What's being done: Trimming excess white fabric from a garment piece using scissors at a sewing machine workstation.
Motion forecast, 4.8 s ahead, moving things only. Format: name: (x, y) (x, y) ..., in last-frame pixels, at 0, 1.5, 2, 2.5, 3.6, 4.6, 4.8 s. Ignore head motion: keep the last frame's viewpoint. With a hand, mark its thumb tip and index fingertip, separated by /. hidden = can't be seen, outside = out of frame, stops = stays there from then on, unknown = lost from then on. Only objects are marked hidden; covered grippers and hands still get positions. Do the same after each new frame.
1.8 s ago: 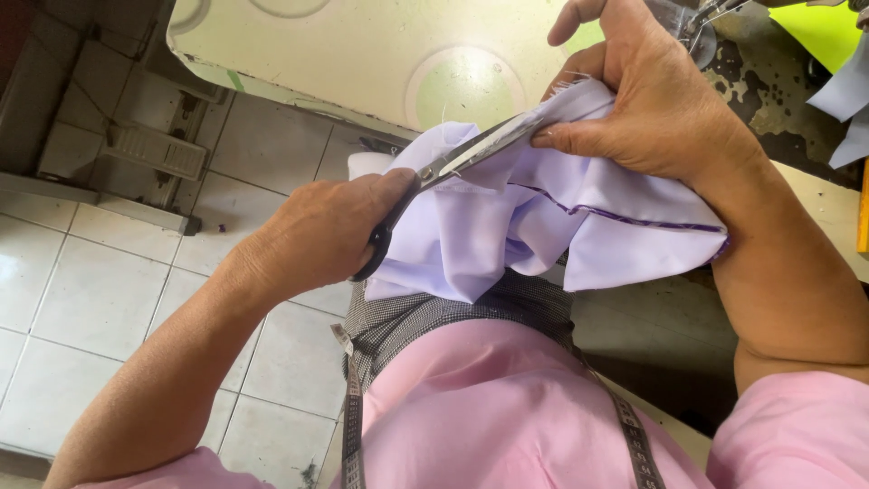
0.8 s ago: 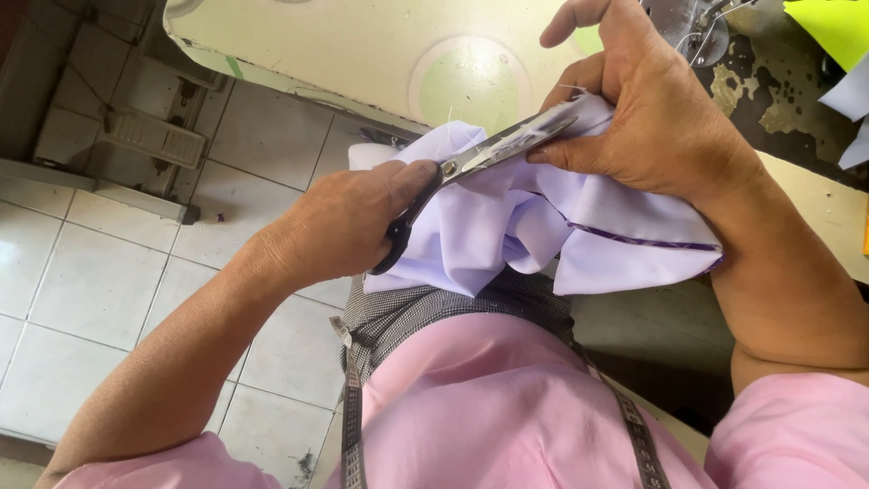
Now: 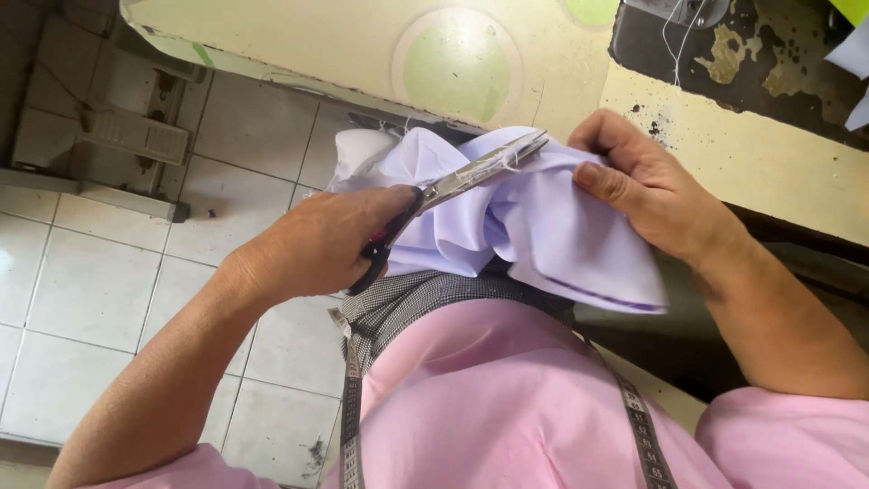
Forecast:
black-handled tailor's scissors: (432, 193) (446, 191) (447, 187) (461, 188) (449, 191) (409, 182) (412, 198)
white garment piece with purple piping: (516, 217) (523, 210) (517, 207) (516, 212) (511, 206) (497, 211) (486, 212)
left hand: (369, 245)/(388, 233) (389, 227)/(411, 216) (393, 226)/(413, 210) (411, 221)/(434, 198) (397, 240)/(425, 213) (338, 252)/(367, 208) (343, 258)/(369, 229)
right hand: (584, 171)/(573, 165) (542, 166)/(562, 149) (537, 172)/(559, 155) (534, 179)/(555, 163) (526, 173)/(546, 156) (546, 150)/(544, 138) (536, 152)/(549, 131)

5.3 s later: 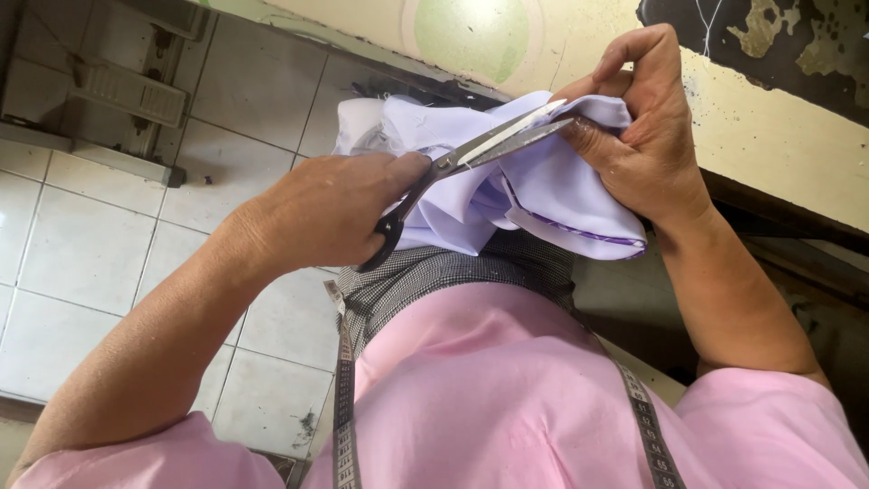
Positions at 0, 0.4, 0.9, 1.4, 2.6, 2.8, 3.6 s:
black-handled tailor's scissors: (445, 163) (444, 171) (438, 173) (441, 175) (621, 112) (764, 109) (814, 85)
white garment piece with purple piping: (500, 181) (500, 182) (492, 181) (488, 184) (526, 219) (505, 217) (498, 196)
left hand: (375, 219)/(403, 191) (369, 226)/(402, 201) (372, 217)/(401, 208) (381, 223)/(413, 200) (490, 186)/(519, 142) (637, 130)/(644, 127) (386, 180)/(387, 158)
right hand: (550, 122)/(597, 69) (544, 121)/(596, 71) (536, 121)/(588, 75) (532, 126)/(573, 81) (506, 249)/(512, 228) (515, 253)/(524, 247) (589, 160)/(594, 139)

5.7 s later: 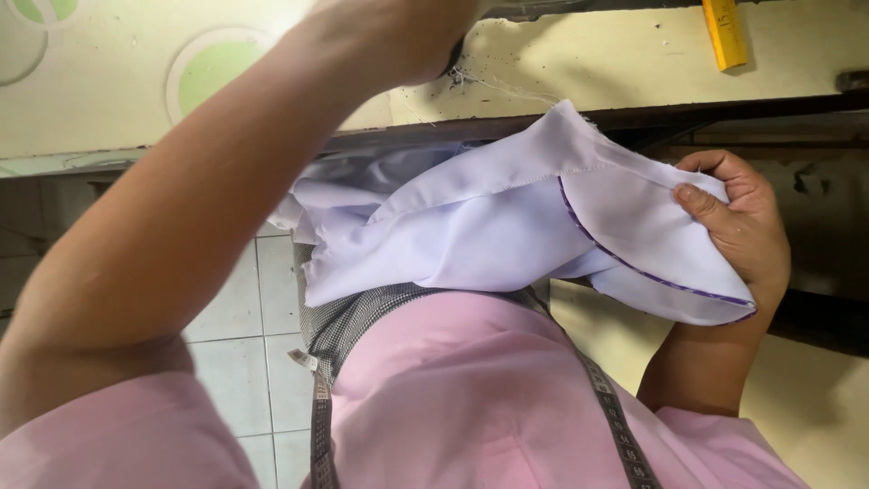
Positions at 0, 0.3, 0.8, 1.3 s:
black-handled tailor's scissors: (455, 54) (453, 136) (455, 177) (455, 87)
left hand: (415, 46)/(401, 28) (419, 250)/(436, 139) (403, 248)/(439, 209) (424, 175)/(421, 134)
right hand: (676, 189)/(684, 172) (669, 193)/(676, 177) (669, 205)/(679, 187) (669, 216)/(671, 198)

